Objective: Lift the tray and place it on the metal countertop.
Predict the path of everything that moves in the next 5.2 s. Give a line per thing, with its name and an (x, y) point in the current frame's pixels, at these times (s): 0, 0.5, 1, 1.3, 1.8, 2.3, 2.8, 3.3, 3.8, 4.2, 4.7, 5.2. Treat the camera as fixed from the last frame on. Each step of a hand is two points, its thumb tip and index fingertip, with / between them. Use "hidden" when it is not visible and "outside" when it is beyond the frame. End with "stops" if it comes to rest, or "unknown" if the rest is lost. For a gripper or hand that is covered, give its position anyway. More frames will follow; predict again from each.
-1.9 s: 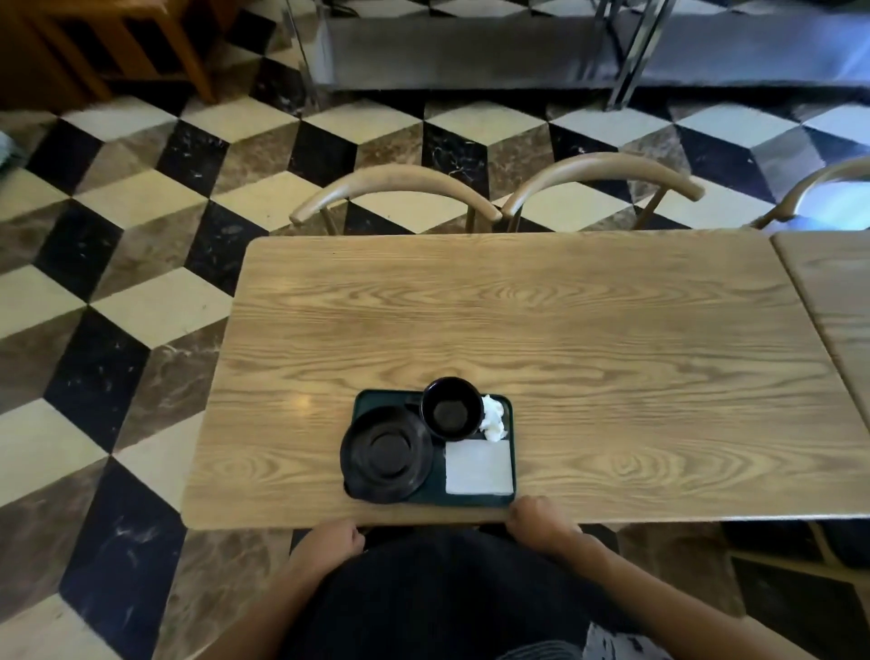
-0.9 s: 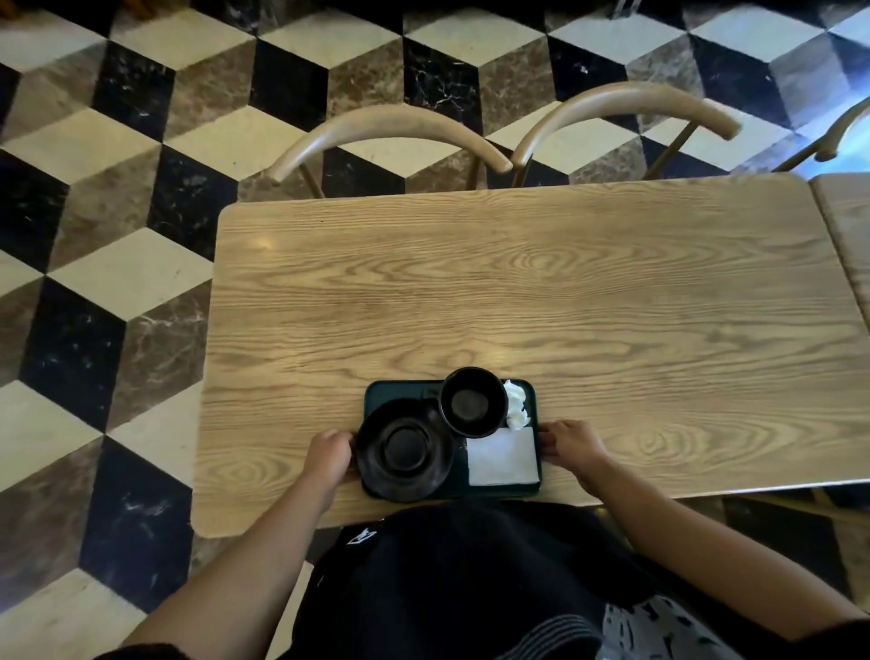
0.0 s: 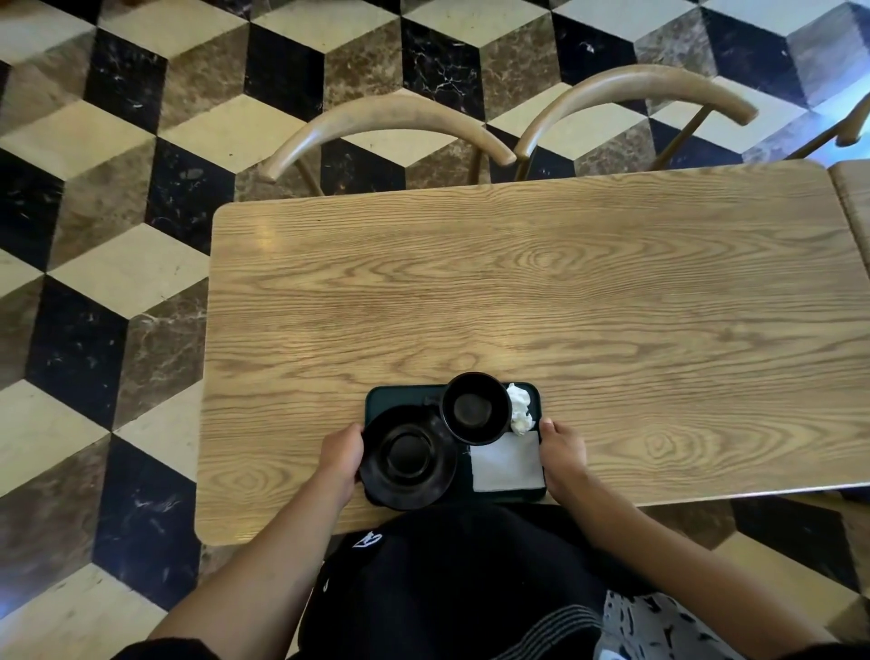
dark green tray with cup, saucer and napkins: (454, 444) (450, 446) (415, 484) (374, 525) (285, 631) outside outside outside outside outside outside (14, 131)
left hand: (361, 430)/(371, 433) (350, 449)/(360, 452) (314, 530)/(330, 531) (276, 576)/(295, 578) outside outside outside outside outside outside outside outside
right hand: (545, 419)/(532, 442) (537, 407)/(521, 423) (485, 412)/(475, 429) (446, 439)/(438, 457) (358, 522)/(353, 537) (202, 594)/(187, 613) (78, 551)/(89, 558) (1, 467)/outside outside outside/(2, 319) (53, 204)/(73, 216) (113, 121)/(105, 130)

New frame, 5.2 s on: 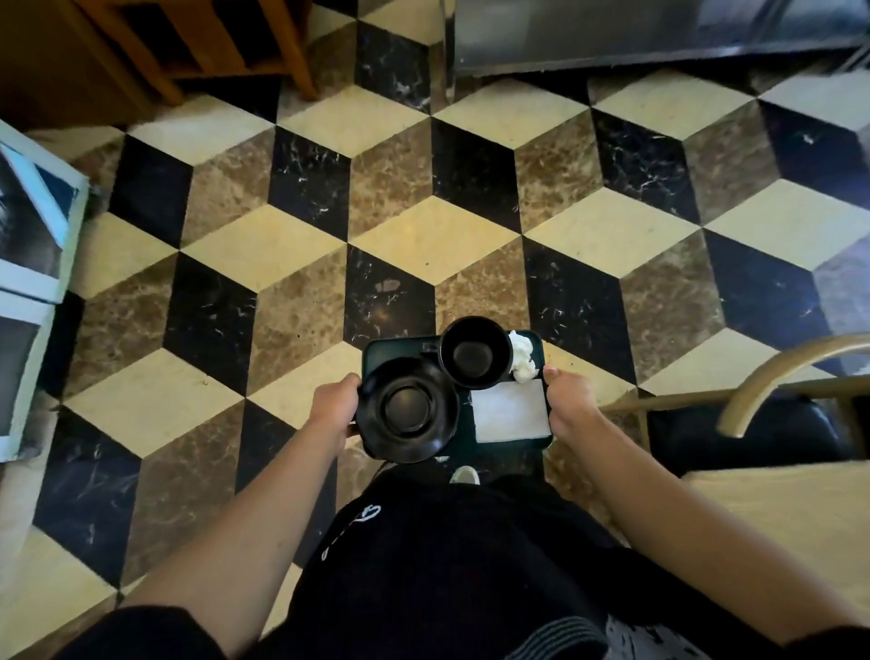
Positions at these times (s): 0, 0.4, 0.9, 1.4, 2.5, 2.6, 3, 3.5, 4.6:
dark green tray with cup, saucer and napkins: (455, 393) (470, 275) (495, 166) (534, 61) outside outside outside outside outside
left hand: (359, 377)/(367, 387) (384, 249)/(392, 261) (417, 142)/(420, 155) (459, 43)/(463, 51) outside outside outside outside outside
right hand: (546, 365)/(530, 372) (555, 258)/(542, 265) (573, 163)/(561, 165) (607, 46)/(591, 51) outside outside outside outside outside

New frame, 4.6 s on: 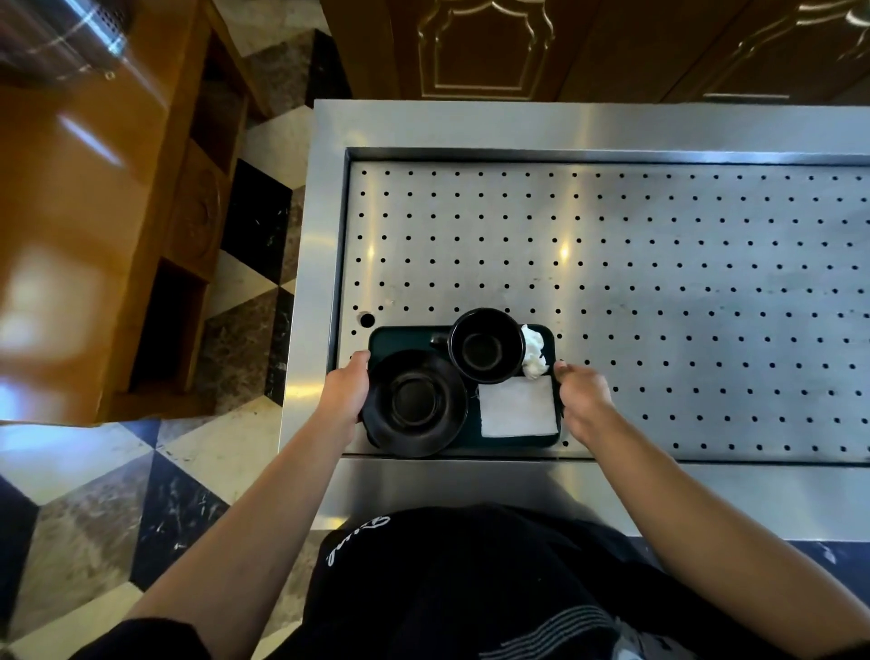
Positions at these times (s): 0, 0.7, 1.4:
left hand: (365, 351)/(374, 370) (365, 348)/(376, 377) (359, 361)/(377, 392)
right hand: (555, 363)/(542, 369) (561, 368)/(546, 378) (565, 390)/(553, 405)

